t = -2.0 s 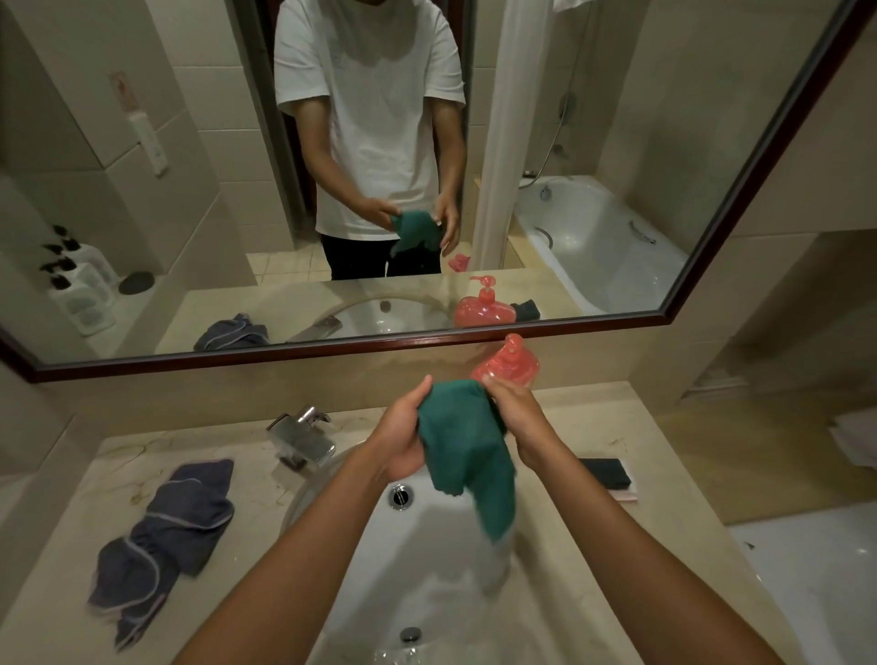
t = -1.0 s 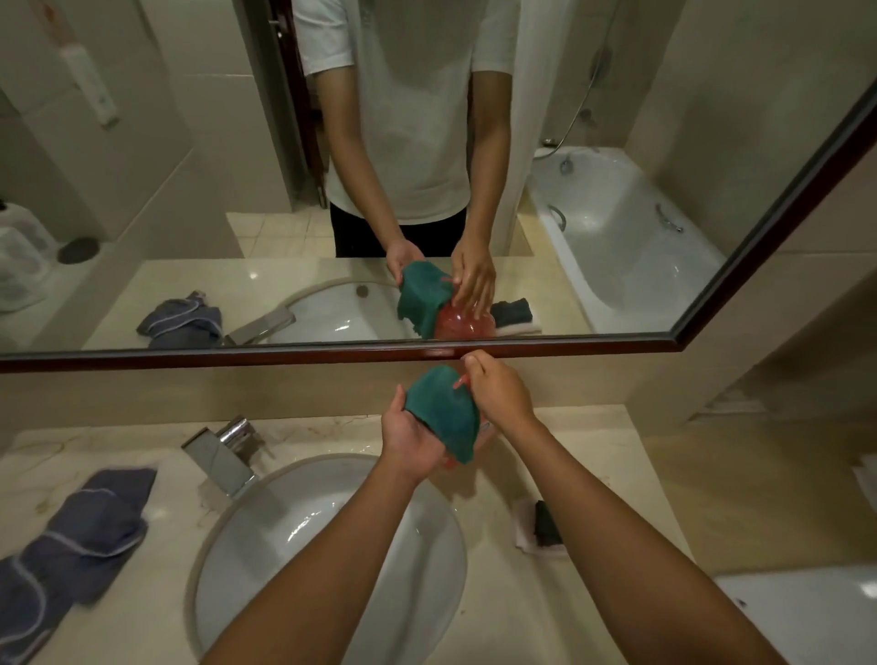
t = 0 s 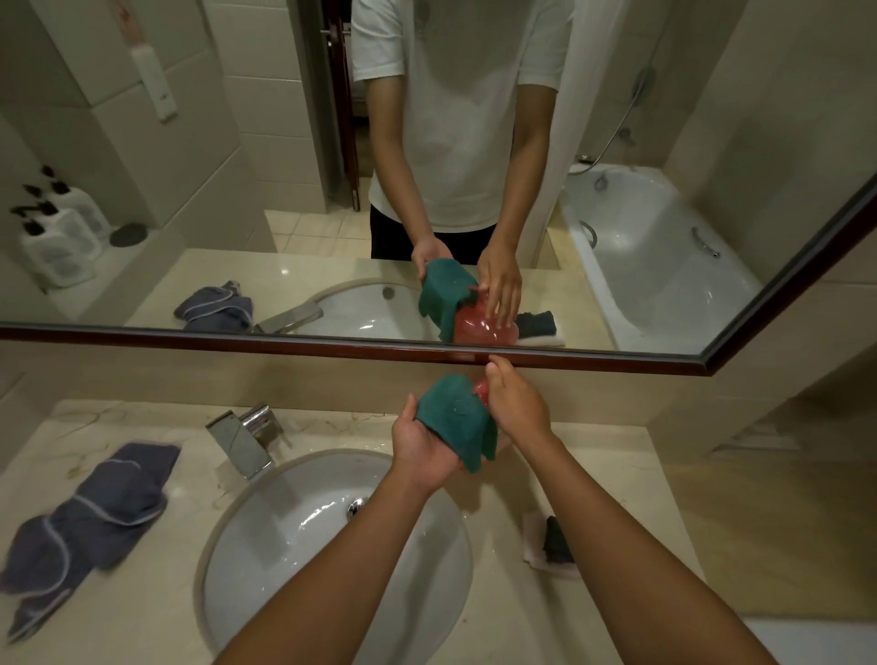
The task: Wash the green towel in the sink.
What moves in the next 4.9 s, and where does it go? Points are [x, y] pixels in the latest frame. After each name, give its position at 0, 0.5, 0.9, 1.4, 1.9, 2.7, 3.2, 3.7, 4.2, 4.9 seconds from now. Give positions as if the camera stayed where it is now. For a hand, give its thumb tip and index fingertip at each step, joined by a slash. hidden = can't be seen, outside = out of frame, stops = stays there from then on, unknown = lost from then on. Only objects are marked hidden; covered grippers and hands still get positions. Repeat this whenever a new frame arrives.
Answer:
green towel: [456, 415] [402, 438] [322, 455] [292, 464] [306, 458] [353, 457] [354, 462] [368, 464] [341, 470] [324, 459]
left hand: [415, 394]/[462, 390] [347, 403]/[406, 398] [257, 398]/[325, 404] [263, 434]/[332, 439] [288, 440]/[340, 446] [289, 442]/[310, 469] [322, 434]/[349, 431] [323, 439]/[350, 470] [330, 417]/[333, 466] [316, 406]/[308, 450]
right hand: [494, 363]/[490, 359] [438, 389]/[410, 394] [344, 443]/[316, 455] [314, 436]/[294, 469] [329, 434]/[303, 464] [411, 394]/[378, 404] [383, 409]/[346, 421] [413, 415]/[406, 414] [356, 426]/[328, 468] [342, 419]/[310, 458]

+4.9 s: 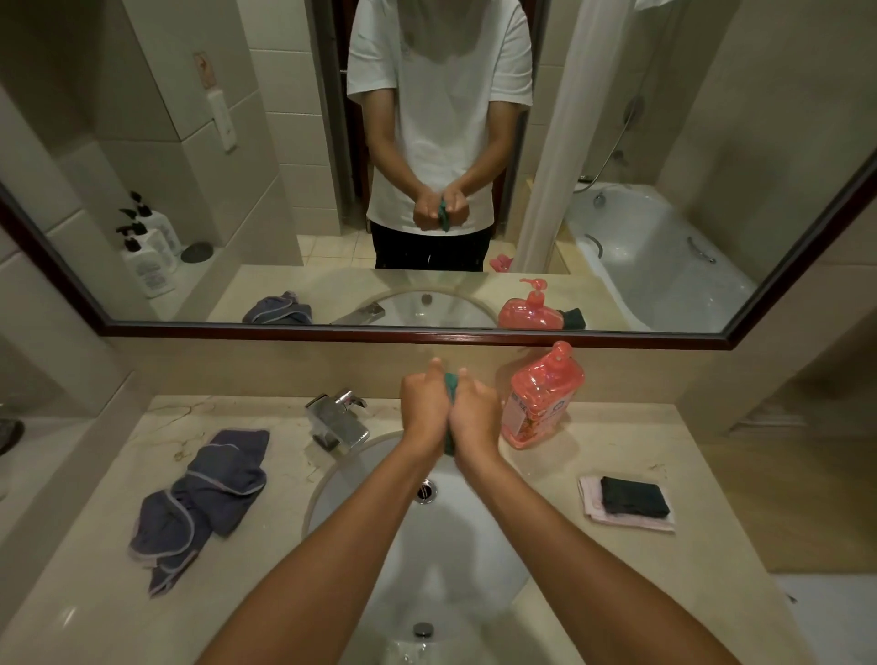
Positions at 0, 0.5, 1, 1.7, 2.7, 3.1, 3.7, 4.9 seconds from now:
green towel: [451, 404] [458, 400] [430, 419] [442, 423] [450, 403] [461, 401] [450, 398] [448, 401]
left hand: [437, 366]/[444, 395] [443, 378]/[454, 407] [423, 393]/[431, 414] [431, 396]/[441, 422] [440, 365]/[449, 403] [448, 372]/[463, 409] [440, 368]/[456, 401] [438, 370]/[456, 403]
right hand: [459, 375]/[441, 404] [463, 378]/[449, 396] [437, 403]/[421, 424] [446, 405]/[431, 423] [458, 381]/[447, 414] [467, 373]/[458, 406] [460, 375]/[446, 411] [459, 379]/[442, 415]

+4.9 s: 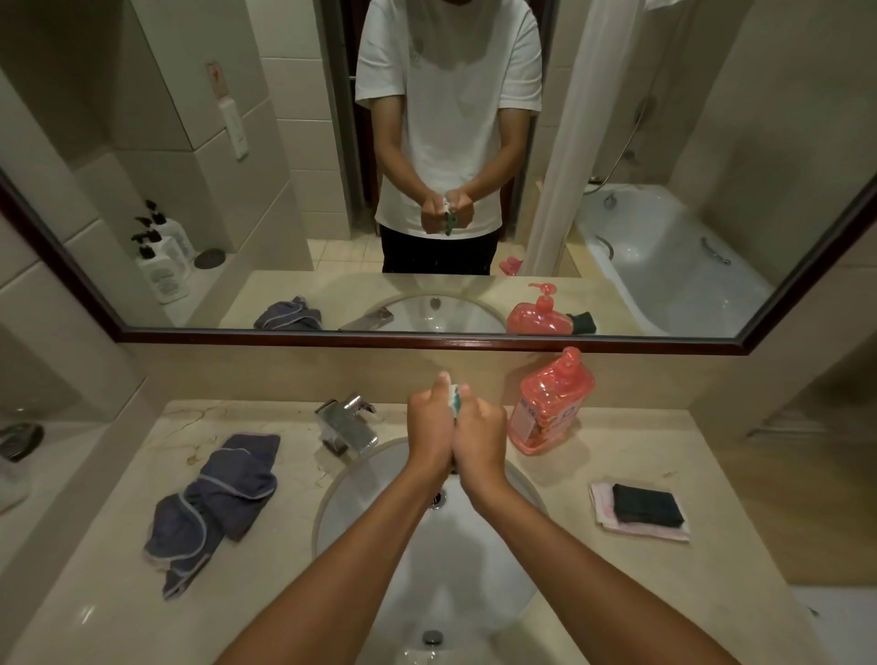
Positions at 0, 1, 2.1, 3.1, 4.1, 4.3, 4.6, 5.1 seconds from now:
green towel: [455, 409] [475, 410] [468, 403] [474, 408] [475, 401] [482, 408] [473, 412] [466, 410]
left hand: [444, 377]/[463, 410] [461, 383]/[479, 414] [459, 380]/[477, 413] [463, 382]/[486, 418] [453, 377]/[464, 376] [456, 373]/[470, 395] [455, 362]/[467, 403] [450, 370]/[460, 406]
right hand: [466, 386]/[449, 422] [484, 386]/[465, 415] [477, 386]/[459, 413] [483, 381]/[466, 409] [484, 387]/[478, 386] [481, 378]/[493, 377] [487, 365]/[476, 387] [476, 379]/[455, 406]

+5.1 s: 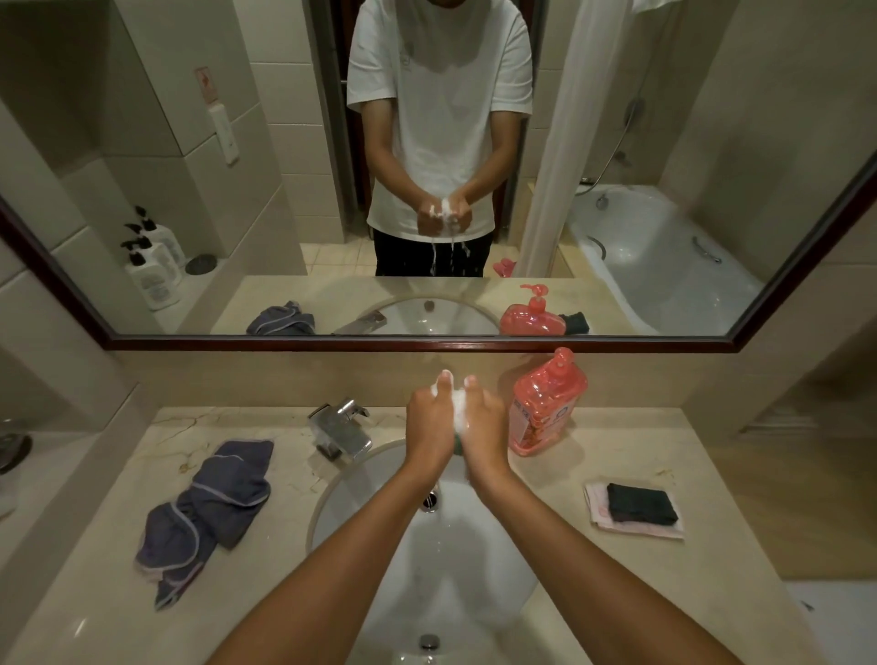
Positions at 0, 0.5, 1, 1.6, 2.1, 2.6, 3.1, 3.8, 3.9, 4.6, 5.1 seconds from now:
left hand: [442, 373]/[452, 409] [449, 377]/[461, 415] [440, 372]/[452, 410] [443, 370]/[453, 407] [451, 379]/[462, 419] [431, 363]/[428, 398] [437, 370]/[458, 388] [449, 375]/[457, 417] [442, 374]/[452, 415] [455, 382]/[465, 427] [440, 378]/[453, 420]
right hand: [468, 381]/[448, 409] [473, 371]/[459, 401] [464, 376]/[447, 410] [466, 377]/[448, 407] [476, 374]/[465, 400] [451, 404]/[430, 416] [459, 393]/[465, 369] [476, 373]/[467, 397] [472, 379]/[462, 404] [471, 381]/[456, 398] [461, 388]/[444, 417]

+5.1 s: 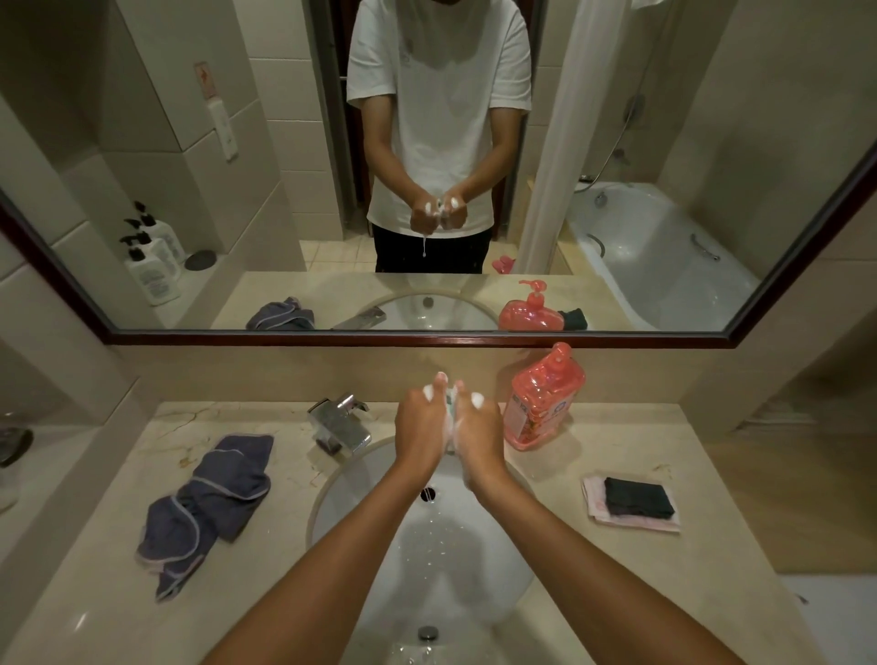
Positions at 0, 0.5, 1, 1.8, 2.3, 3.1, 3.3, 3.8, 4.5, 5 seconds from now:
green towel: [451, 410] [462, 410] [443, 410] [459, 407] [465, 416] [450, 421] [470, 430] [456, 433] [450, 432] [476, 444]
left hand: [438, 371]/[451, 412] [445, 377]/[455, 420] [422, 367]/[436, 410] [438, 370]/[449, 403] [442, 372]/[448, 423] [441, 367]/[440, 415] [450, 373]/[451, 420] [446, 359]/[450, 406] [444, 363]/[452, 413] [459, 367]/[463, 415]
right hand: [459, 381]/[442, 409] [465, 376]/[451, 403] [455, 383]/[446, 405] [464, 370]/[459, 383] [470, 370]/[463, 409] [458, 376]/[449, 412] [468, 365]/[458, 394] [463, 385]/[445, 412] [467, 374]/[449, 406] [478, 364]/[463, 390]

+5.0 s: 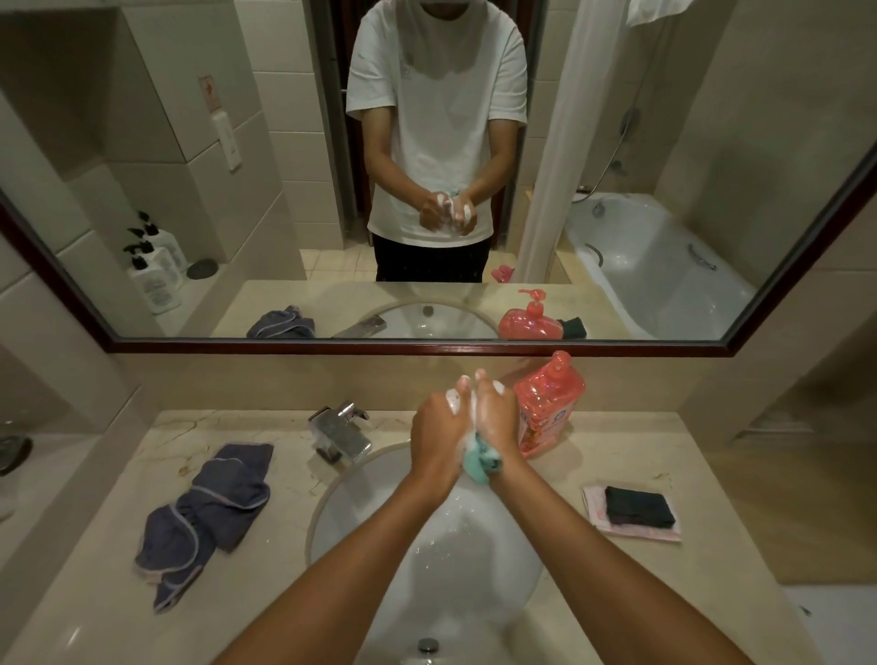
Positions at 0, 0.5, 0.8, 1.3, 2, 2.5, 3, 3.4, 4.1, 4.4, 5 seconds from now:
green towel: [477, 452] [443, 431] [468, 456] [457, 416] [466, 423] [470, 407] [472, 412] [478, 406] [482, 415] [470, 409] [457, 416]
left hand: [460, 375]/[464, 423] [444, 367]/[452, 413] [460, 381]/[470, 426] [429, 364]/[453, 388] [451, 362]/[457, 401] [454, 368]/[466, 408] [468, 364]/[474, 395] [462, 373]/[482, 392] [470, 379]/[475, 413] [460, 367]/[465, 406] [448, 362]/[454, 397]
right hand: [479, 372]/[463, 399] [459, 382]/[445, 410] [477, 378]/[465, 398] [458, 390]/[460, 382] [476, 376]/[462, 396] [476, 371]/[459, 391] [485, 369]/[463, 394] [488, 358]/[482, 371] [502, 357]/[487, 371] [483, 371]/[464, 396] [467, 378]/[446, 402]

